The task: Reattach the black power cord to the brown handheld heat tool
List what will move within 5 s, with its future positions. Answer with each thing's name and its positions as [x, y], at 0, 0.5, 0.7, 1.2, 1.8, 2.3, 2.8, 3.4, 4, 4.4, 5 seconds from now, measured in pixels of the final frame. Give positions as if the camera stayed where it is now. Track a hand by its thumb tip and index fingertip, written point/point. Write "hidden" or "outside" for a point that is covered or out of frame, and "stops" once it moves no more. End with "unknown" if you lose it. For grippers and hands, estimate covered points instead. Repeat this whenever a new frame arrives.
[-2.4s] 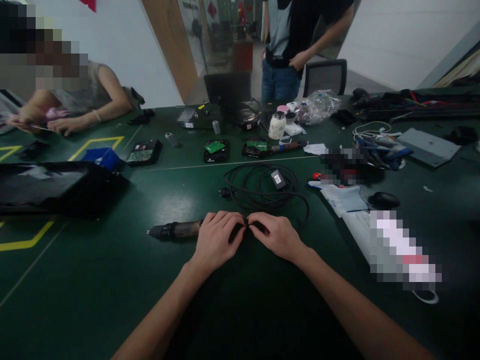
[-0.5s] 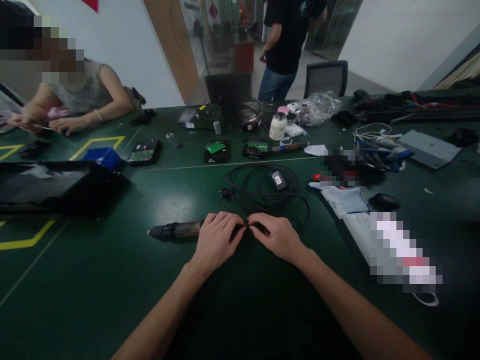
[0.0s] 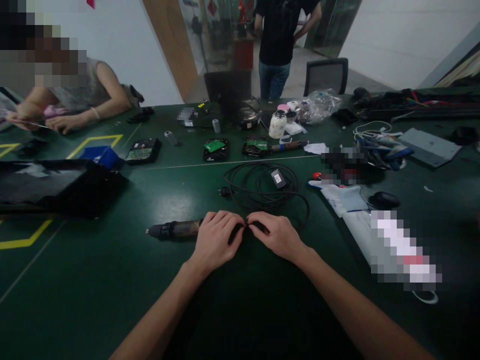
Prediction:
brown handheld heat tool: [193, 230] [193, 231] [194, 230] [193, 230] [194, 230] [139, 231] [99, 250] [205, 231] [186, 229] [202, 230] [196, 229]
left hand: [242, 229]/[244, 225] [243, 228]/[244, 225] [242, 228]/[244, 224] [242, 228]/[244, 225] [245, 229]/[244, 224] [194, 205]/[192, 204] [155, 205]/[152, 204] [254, 237]/[254, 231] [233, 221]/[236, 215] [246, 234]/[250, 229] [243, 228]/[245, 222]
right hand: [253, 227]/[247, 224] [253, 227]/[247, 224] [253, 227]/[247, 224] [253, 227]/[247, 224] [253, 227]/[247, 224] [258, 224]/[248, 219] [258, 224]/[248, 222] [266, 229]/[257, 226] [255, 230]/[252, 230] [256, 227]/[252, 226] [254, 227]/[247, 222]

